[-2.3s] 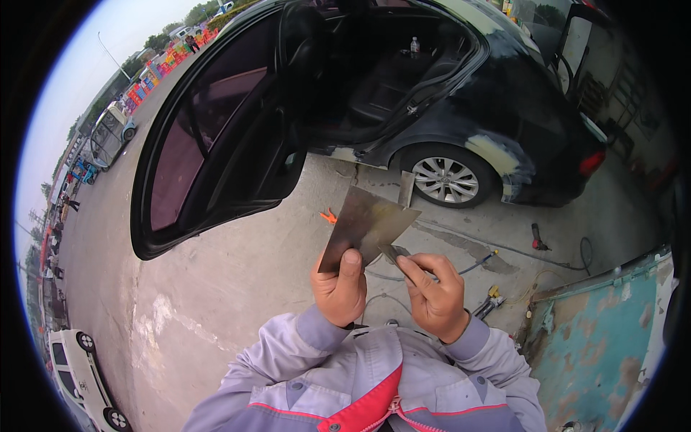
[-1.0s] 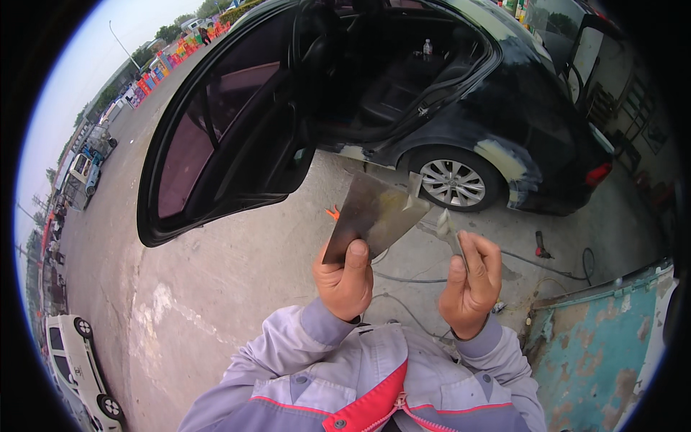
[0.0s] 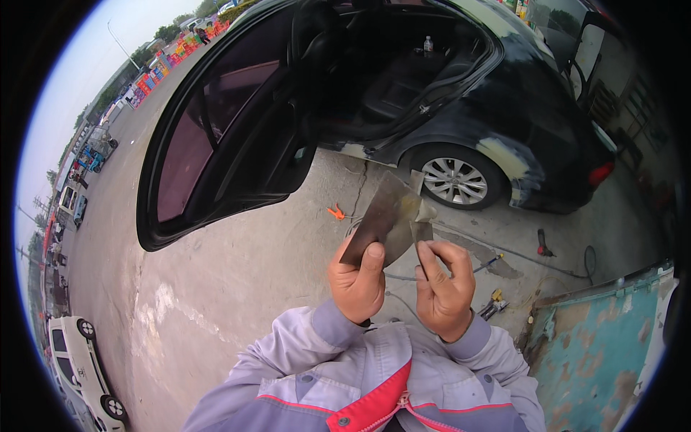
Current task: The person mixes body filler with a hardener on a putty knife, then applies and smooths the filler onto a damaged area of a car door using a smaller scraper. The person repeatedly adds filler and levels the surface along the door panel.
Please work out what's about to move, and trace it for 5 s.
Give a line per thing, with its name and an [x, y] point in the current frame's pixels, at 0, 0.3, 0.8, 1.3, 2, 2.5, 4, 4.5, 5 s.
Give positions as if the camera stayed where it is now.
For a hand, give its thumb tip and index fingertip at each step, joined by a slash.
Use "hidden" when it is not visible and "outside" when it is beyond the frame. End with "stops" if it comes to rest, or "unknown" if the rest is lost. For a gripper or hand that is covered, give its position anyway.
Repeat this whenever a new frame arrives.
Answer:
large metal putty knife: [385, 220] [391, 222] [393, 212] [367, 200] [382, 209] [378, 209] [350, 199] [375, 210] [389, 222]
smaller metal scraper: [422, 232] [438, 230] [414, 238] [439, 242] [414, 231] [409, 249] [440, 246] [454, 233] [419, 237]
left hand: [371, 245]/[375, 213] [371, 246]/[373, 217] [375, 244]/[378, 214] [343, 205]/[348, 183] [369, 244]/[367, 208] [358, 238]/[361, 209] [326, 208]/[330, 181] [357, 243]/[355, 208] [376, 256]/[379, 221]
right hand: [427, 269]/[425, 244] [438, 261]/[440, 233] [424, 264]/[419, 241] [449, 248]/[442, 226] [427, 262]/[420, 235] [430, 266]/[428, 242] [454, 252]/[452, 229] [442, 258]/[447, 234] [423, 269]/[420, 245]

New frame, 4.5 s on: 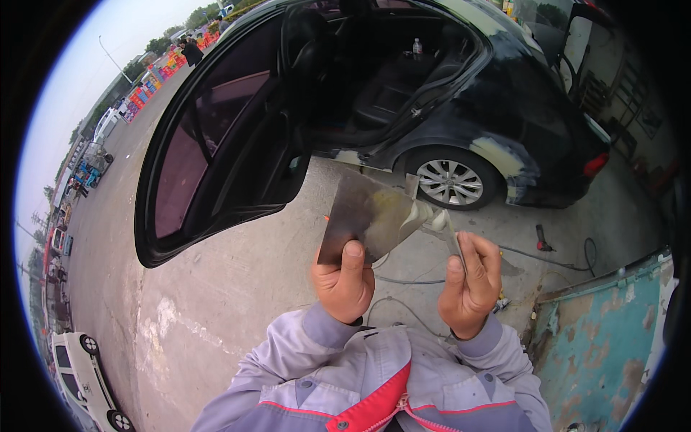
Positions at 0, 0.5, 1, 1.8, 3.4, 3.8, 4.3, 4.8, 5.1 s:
large metal putty knife: [370, 218] [384, 229] [367, 222] [390, 216] [479, 152] [500, 154] [504, 160] [459, 155] [420, 178]
smaller metal scraper: [450, 237] [415, 243] [438, 263] [432, 247] [516, 171] [528, 178] [527, 206] [496, 187] [457, 167]
left hand: [354, 252]/[350, 217] [373, 264]/[374, 230] [341, 224]/[347, 202] [376, 253]/[376, 219] [471, 140]/[483, 147] [493, 141]/[495, 145] [498, 152]/[499, 155] [449, 149]/[454, 153] [407, 174]/[413, 175]
right hand: [440, 263]/[443, 238] [421, 273]/[417, 251] [446, 272]/[439, 248] [441, 275]/[442, 248] [528, 173]/[524, 170] [534, 179]/[530, 176] [537, 206]/[535, 202] [505, 182]/[501, 178] [466, 159]/[461, 157]

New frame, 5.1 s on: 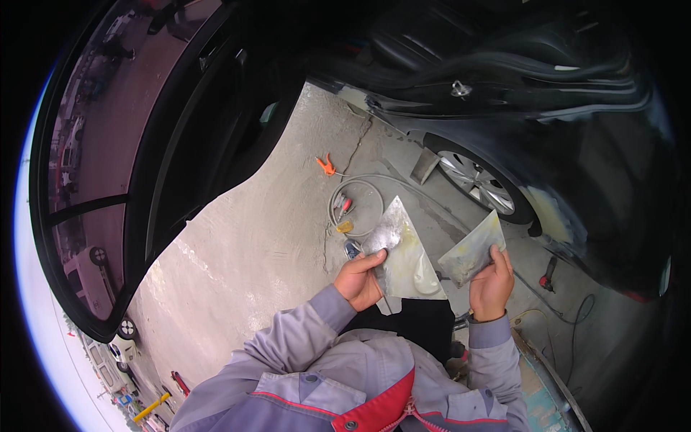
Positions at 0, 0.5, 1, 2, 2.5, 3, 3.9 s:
large metal putty knife: [403, 258] [314, 225] [299, 173] [324, 133] [318, 139] [329, 134] [328, 142]
smaller metal scraper: [474, 249] [335, 188] [313, 147] [332, 112] [325, 115] [335, 112] [320, 119]
yellow rubber spreader: [344, 227] [344, 227] [344, 227] [360, 165] [369, 105] [384, 99] [368, 108]
left hand: [382, 250]/[398, 239] [303, 226]/[314, 220] [287, 173]/[293, 167] [315, 132]/[321, 126] [309, 136]/[316, 130] [321, 131]/[327, 127] [318, 145]/[319, 139]
right hand: [495, 247]/[491, 234] [341, 196]/[338, 192] [353, 175]/[350, 181] [359, 173]/[359, 159] [368, 109]/[371, 105] [381, 100]/[386, 97] [369, 104]/[368, 101]

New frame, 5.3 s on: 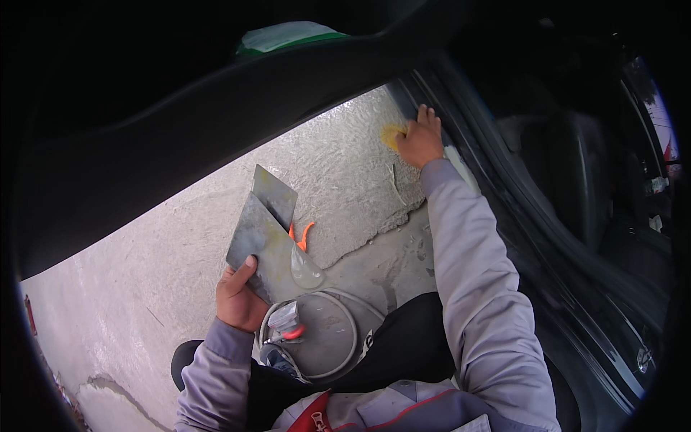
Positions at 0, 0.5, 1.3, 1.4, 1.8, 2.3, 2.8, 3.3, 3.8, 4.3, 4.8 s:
large metal putty knife: [270, 252] [311, 232] [305, 230] [306, 234] [312, 243] [362, 278] [370, 283] [350, 231] [341, 224] [336, 229] [311, 217]
smaller metal scraper: [276, 195] [323, 174] [302, 170] [302, 173] [318, 181] [402, 225] [417, 246] [455, 263] [381, 265] [433, 253] [456, 163]
yellow rubber spreader: [394, 136] [425, 266] [406, 260] [406, 263] [426, 250] [401, 259] [376, 267] [351, 274] [343, 258] [317, 219] [320, 257]
left hand: [253, 259]/[262, 238] [289, 234]/[302, 219] [287, 241]/[292, 220] [287, 243]/[292, 222] [298, 247]/[306, 227] [340, 272]/[354, 253] [354, 275]/[368, 261] [329, 235]/[340, 215] [326, 236]/[334, 217] [324, 239]/[331, 228] [293, 225]/[302, 210]
right hand: [398, 131]/[410, 126] [429, 254]/[423, 257] [415, 260]/[416, 253] [413, 261]/[413, 254] [436, 251]/[433, 246] [368, 292]/[372, 290] [405, 279]/[396, 282] [470, 266]/[468, 257] [389, 262]/[392, 268] [458, 254]/[455, 239] [454, 186]/[459, 160]

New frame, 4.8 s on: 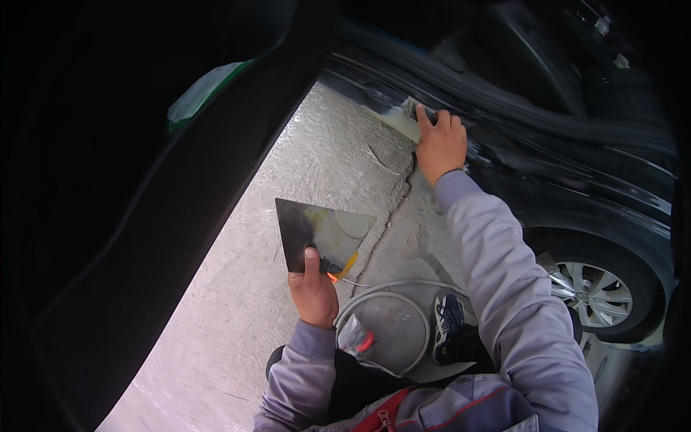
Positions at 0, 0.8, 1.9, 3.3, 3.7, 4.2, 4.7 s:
large metal putty knife: [320, 234] [326, 233] [365, 209] [398, 244] [388, 244] [350, 251] [336, 265]
smaller metal scraper: [419, 112] [426, 117] [448, 214] [413, 178] [390, 177] [341, 192] [319, 208]
yellow rubber spreader: [348, 265] [349, 266] hidden hidden hidden [446, 106] [406, 89]
left hand: [308, 251]/[308, 233] [312, 249]/[312, 232] [338, 217]/[341, 194] [372, 247]/[381, 218] [357, 243]/[368, 219] [322, 255]/[331, 236] [305, 272]/[312, 252]
right hand: [429, 133]/[420, 108] [436, 139]/[430, 117] [455, 229]/[440, 209] [424, 188]/[414, 186] [404, 228]/[399, 222] [455, 116]/[451, 106] [418, 87]/[410, 82]

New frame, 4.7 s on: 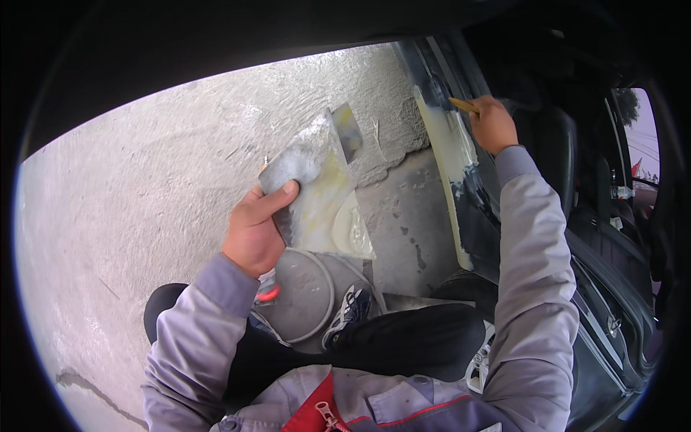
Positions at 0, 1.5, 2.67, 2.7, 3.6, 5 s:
large metal putty knife: [321, 194] [338, 209] [303, 175] [303, 175] [307, 172] [295, 168]
smaller metal scraper: [347, 131] [334, 150] [273, 141] [274, 141] [277, 139] [264, 139]
yellow rubber spreader: [463, 105] [416, 213] [457, 108] [457, 108] [466, 133] [458, 107]
left hand: [287, 181]/[302, 167] [330, 221]/[333, 205] [290, 192]/[291, 184] [291, 192]/[292, 184] [292, 188]/[293, 174] [281, 184]/[283, 176]
right hand: [474, 112]/[470, 103] [438, 213]/[421, 212] [473, 111]/[462, 105] [473, 111]/[462, 105] [480, 139]/[469, 132] [471, 111]/[460, 104]

